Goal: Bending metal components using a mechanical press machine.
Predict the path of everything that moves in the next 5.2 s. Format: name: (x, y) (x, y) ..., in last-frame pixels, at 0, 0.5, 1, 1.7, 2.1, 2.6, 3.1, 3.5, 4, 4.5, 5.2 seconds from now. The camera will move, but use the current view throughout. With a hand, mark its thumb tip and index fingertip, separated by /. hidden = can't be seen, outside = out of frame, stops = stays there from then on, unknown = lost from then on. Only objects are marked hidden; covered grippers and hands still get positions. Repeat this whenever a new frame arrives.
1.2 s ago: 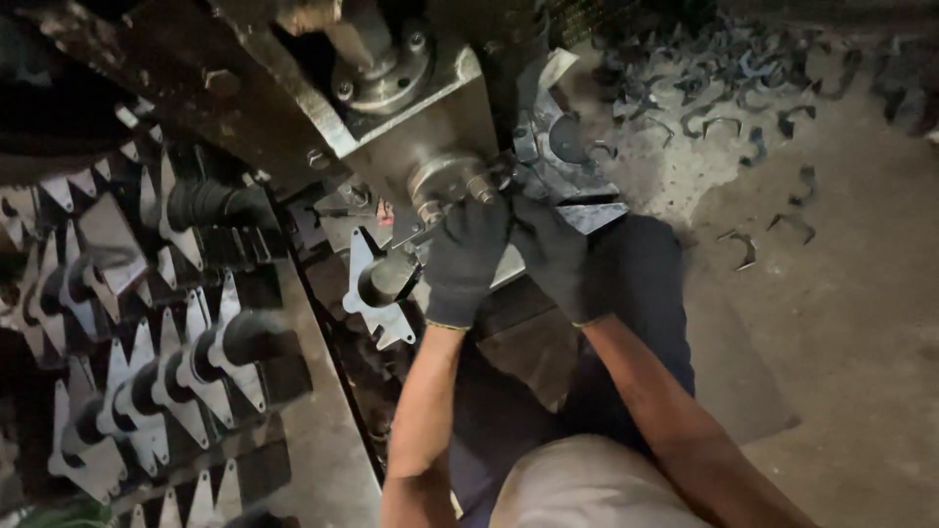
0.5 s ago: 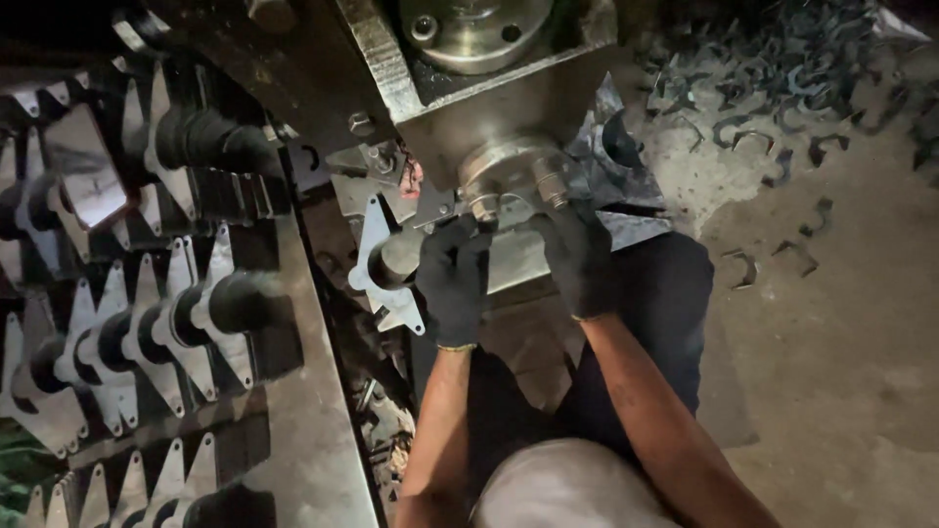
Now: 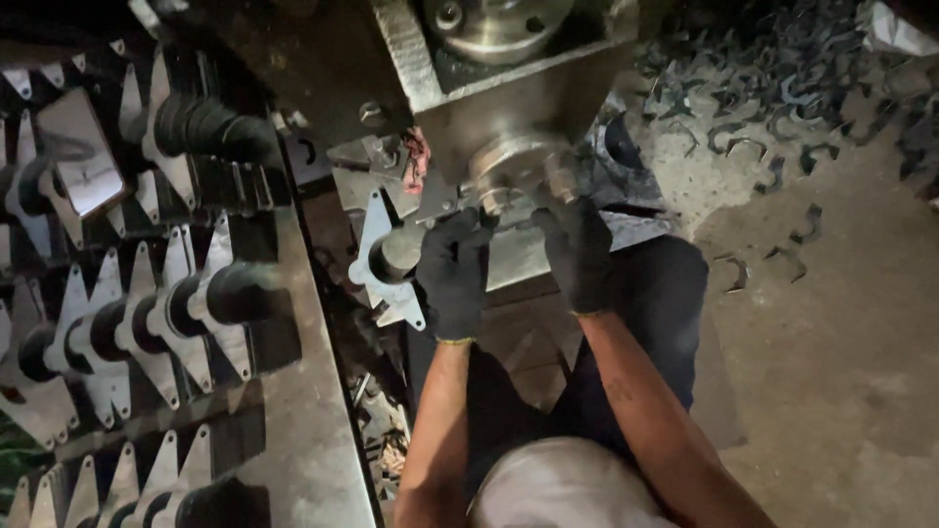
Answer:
flat winged metal bracket: (512, 192) (508, 202) (545, 207) hidden hidden hidden hidden hidden hidden hidden hidden
flat winged metal bracket: (365, 268) (365, 268) (372, 255) (453, 237) (443, 238) (449, 236) (502, 234) (494, 220) (524, 195) (521, 194) (538, 191)
left hand: (472, 237)/(469, 222) (475, 230)/(464, 231) (369, 262)/(348, 268) (457, 250)/(460, 277) (457, 280)/(444, 260) (468, 286)/(452, 259) (492, 256)/(487, 216) (473, 260)/(477, 239) (475, 266)/(472, 253) (472, 265)/(468, 248) (526, 231)/(529, 201)
right hand: (537, 219)/(542, 199) (534, 214)/(538, 203) (564, 211)/(553, 192) (497, 266)/(492, 259) (478, 256)/(472, 246) (481, 250)/(477, 258) (554, 237)/(530, 228) (501, 273)/(490, 257) (485, 255)/(474, 243) (483, 256)/(473, 240) (537, 222)/(554, 192)

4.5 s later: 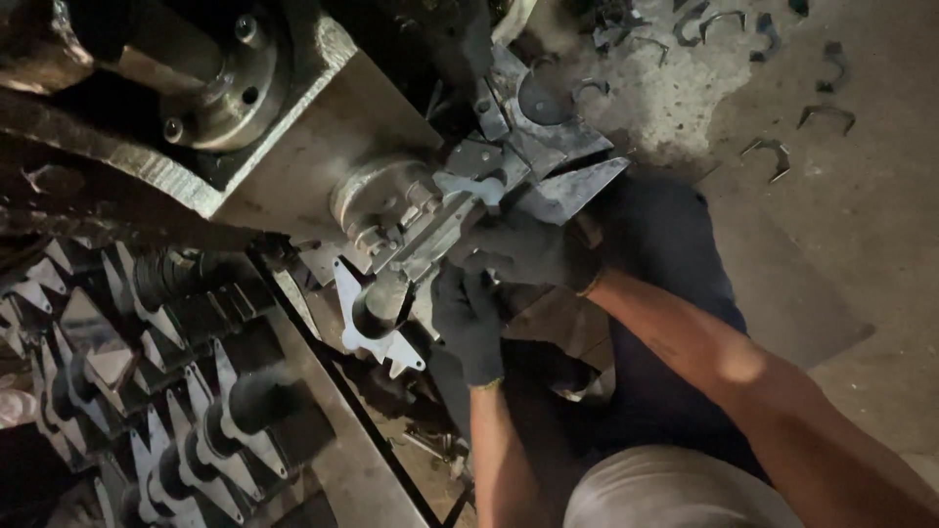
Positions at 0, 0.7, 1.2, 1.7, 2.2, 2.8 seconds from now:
flat winged metal bracket: (484, 189) (494, 181) (454, 215) (469, 196) (461, 209) (486, 206)
flat winged metal bracket: (355, 330) (355, 330) (355, 330) (355, 330) (355, 330) (373, 308)
left hand: (473, 271)/(463, 257) (502, 222)/(487, 196) (460, 272)/(441, 259) (458, 256)/(447, 245) (459, 259)/(444, 247) (381, 315)/(334, 320)
right hand: (474, 261)/(458, 251) (509, 210)/(510, 176) (499, 226)/(493, 200) (506, 211)/(498, 189) (506, 213)/(495, 197) (515, 219)/(504, 205)

